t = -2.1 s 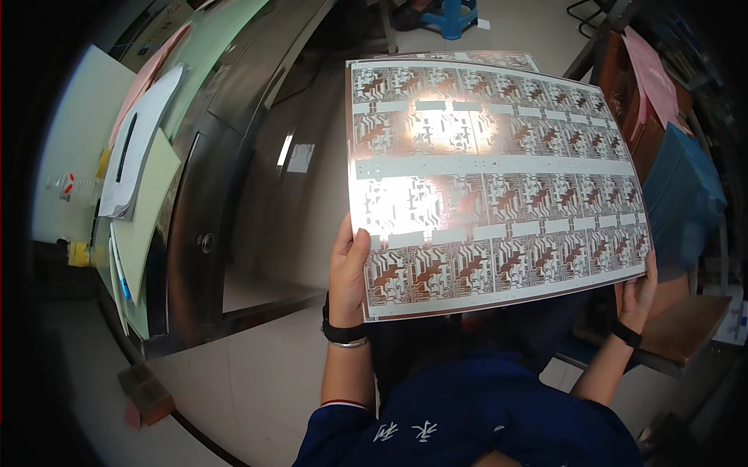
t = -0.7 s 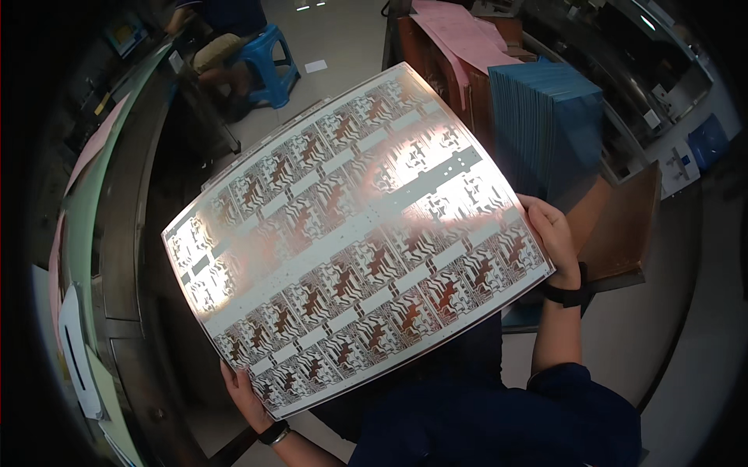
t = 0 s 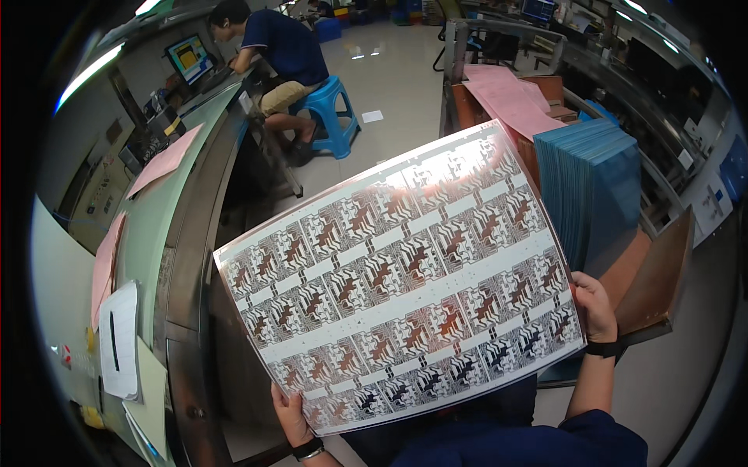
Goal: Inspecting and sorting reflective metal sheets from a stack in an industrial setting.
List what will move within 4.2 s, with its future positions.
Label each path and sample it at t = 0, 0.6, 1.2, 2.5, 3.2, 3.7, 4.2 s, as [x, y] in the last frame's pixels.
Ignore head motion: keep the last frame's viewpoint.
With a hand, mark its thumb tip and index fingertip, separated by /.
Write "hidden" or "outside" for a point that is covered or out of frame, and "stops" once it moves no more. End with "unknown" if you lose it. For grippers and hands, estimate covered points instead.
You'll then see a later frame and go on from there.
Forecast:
copper circuit-patterned sheet: [403, 292] [650, 181] [640, 267] hidden hidden hidden hidden
copper circuit-patterned sheet: [397, 287] [397, 287] [397, 287] [386, 291] [404, 281] [399, 248] [461, 288]
left hand: [295, 389]/[275, 371] [270, 378]/[270, 353] [271, 381]/[267, 360] [335, 366]/[325, 347] [324, 386]/[317, 359] [372, 387]/[358, 356] [360, 396]/[351, 357]
right hand: [574, 285]/[559, 281] [668, 296]/[669, 272] [608, 296]/[616, 291] [484, 308]/[478, 286] [533, 257]/[514, 258] [542, 275]/[517, 255] [534, 271]/[509, 263]

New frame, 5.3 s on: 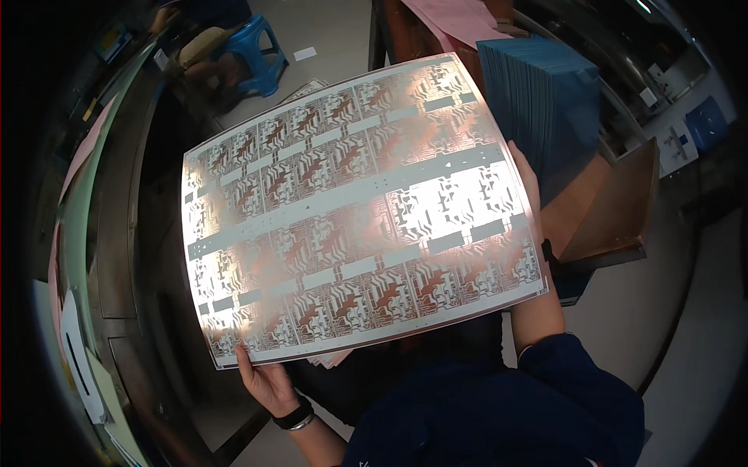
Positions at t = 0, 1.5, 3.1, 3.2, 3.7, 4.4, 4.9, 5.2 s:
copper circuit-patterned sheet: [356, 212] [660, 169] hidden hidden hidden hidden hidden hidden
copper circuit-patterned sheet: [195, 208] [195, 208] [307, 231] [300, 224] [303, 198] [287, 175] [364, 203] [353, 194]
left hand: [236, 352]/[237, 329] [235, 336]/[229, 308] [262, 322]/[250, 303] [268, 326]/[249, 300] [276, 357]/[257, 324] [297, 341]/[281, 308] [312, 351]/[299, 310] [335, 358]/[323, 318]
right hand: [506, 144]/[475, 140] [610, 206]/[611, 200] [418, 218]/[409, 192] [428, 204]/[421, 179] [474, 164]/[453, 154] [476, 183]/[446, 157] [459, 171]/[429, 166] [459, 169]/[429, 165]

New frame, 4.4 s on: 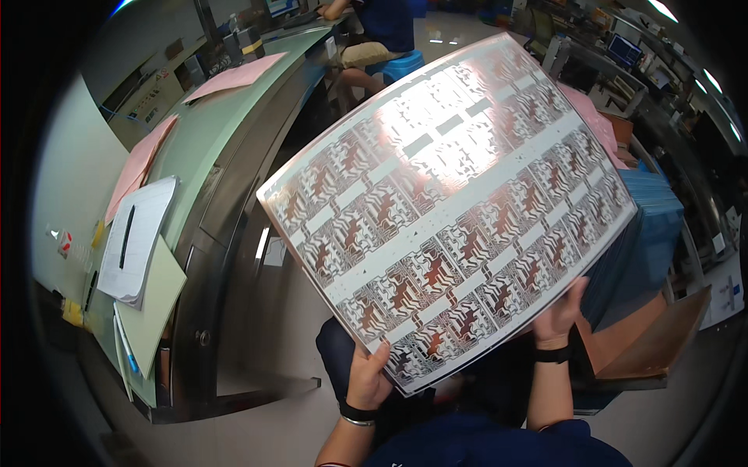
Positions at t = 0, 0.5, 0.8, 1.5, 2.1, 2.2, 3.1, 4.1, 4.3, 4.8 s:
copper circuit-patterned sheet: [456, 216] [501, 261] [505, 250] [503, 259] [504, 266] [506, 265] [499, 261] [483, 256] [475, 255] [466, 243]
left hand: [385, 345]/[378, 314] [397, 359]/[396, 323] [414, 372]/[413, 338] [376, 346]/[379, 323] [326, 332]/[338, 314] [325, 332]/[338, 314] [321, 333]/[334, 315] [328, 335]/[337, 315] [345, 334]/[340, 307] [354, 331]/[348, 303]
right hand: [571, 280]/[556, 253] [558, 267]/[537, 255] [559, 266]/[538, 254] [589, 268]/[570, 255] [605, 255]/[590, 244] [605, 256]/[590, 245] [611, 266]/[597, 248] [610, 283]/[605, 260] [606, 286]/[602, 266] [607, 288]/[602, 269]

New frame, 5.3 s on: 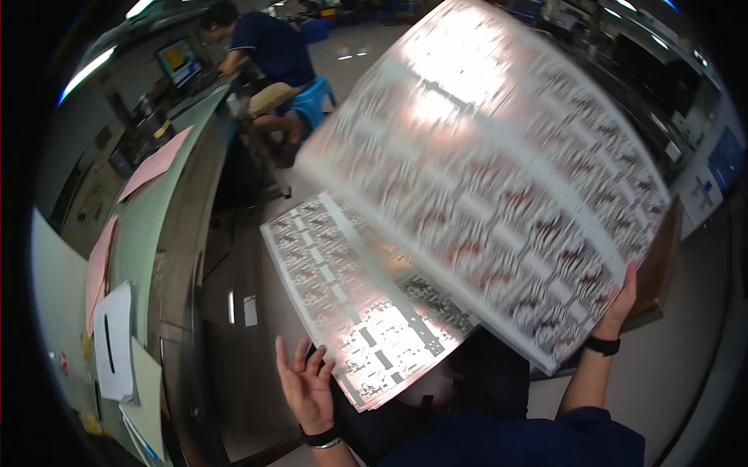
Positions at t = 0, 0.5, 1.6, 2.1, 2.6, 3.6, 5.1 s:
copper circuit-patterned sheet: [503, 175] [675, 241] hidden hidden hidden hidden hidden
copper circuit-patterned sheet: [356, 298] [356, 298] [356, 298] [371, 289] [363, 280] [399, 260] [378, 279]
left hand: [283, 374]/[278, 342] [343, 459]/[347, 459] outside [318, 378]/[313, 365] [340, 376]/[320, 352] [339, 406]/[325, 378] [317, 378]/[309, 353]
right hand: [631, 264]/[615, 248] [651, 267]/[645, 271] [549, 247]/[552, 229] [495, 299]/[489, 281] [497, 284]/[493, 268] [519, 258]/[503, 249] [533, 259]/[526, 246]

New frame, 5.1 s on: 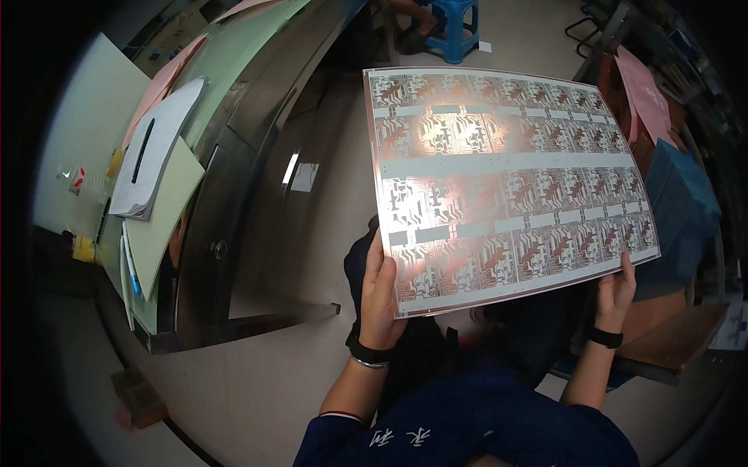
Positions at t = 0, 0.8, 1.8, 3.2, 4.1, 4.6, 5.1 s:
copper circuit-patterned sheet: [514, 181] [493, 178] [624, 166] hidden hidden hidden hidden
copper circuit-patterned sheet: [395, 111] [395, 111] [395, 111] [486, 193] [482, 162] [508, 162] [516, 142]
left hand: [389, 258]/[388, 227] [343, 259]/[341, 231] [318, 221]/[326, 196] [389, 231]/[386, 216] [391, 248]/[377, 217] [379, 269]/[371, 236] [333, 254]/[361, 215]
right hand: [624, 253]/[622, 238] [617, 268]/[616, 245] [683, 315]/[680, 297] [581, 231]/[585, 208] [592, 224]/[590, 204] [605, 250]/[600, 229] [604, 230]/[592, 207]

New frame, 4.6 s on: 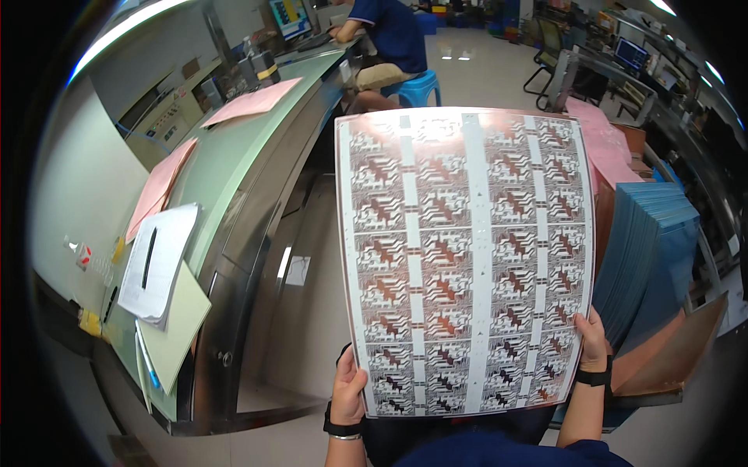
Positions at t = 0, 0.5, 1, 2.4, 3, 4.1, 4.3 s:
copper circuit-patterned sheet: [467, 263] [470, 244] [457, 285] [467, 284] [512, 209] [697, 307] [686, 315]
left hand: [365, 370]/[356, 342] [322, 362]/[343, 328] [349, 354]/[347, 328] [321, 332]/[342, 319] [423, 358]/[430, 325] [386, 352]/[394, 340] [384, 352]/[391, 341]
right hand: [577, 313]/[571, 295] [569, 299]/[555, 281] [604, 294]/[601, 276] [612, 300]/[600, 273] [520, 367]/[520, 345] [672, 326]/[688, 321] [644, 339]/[657, 331]

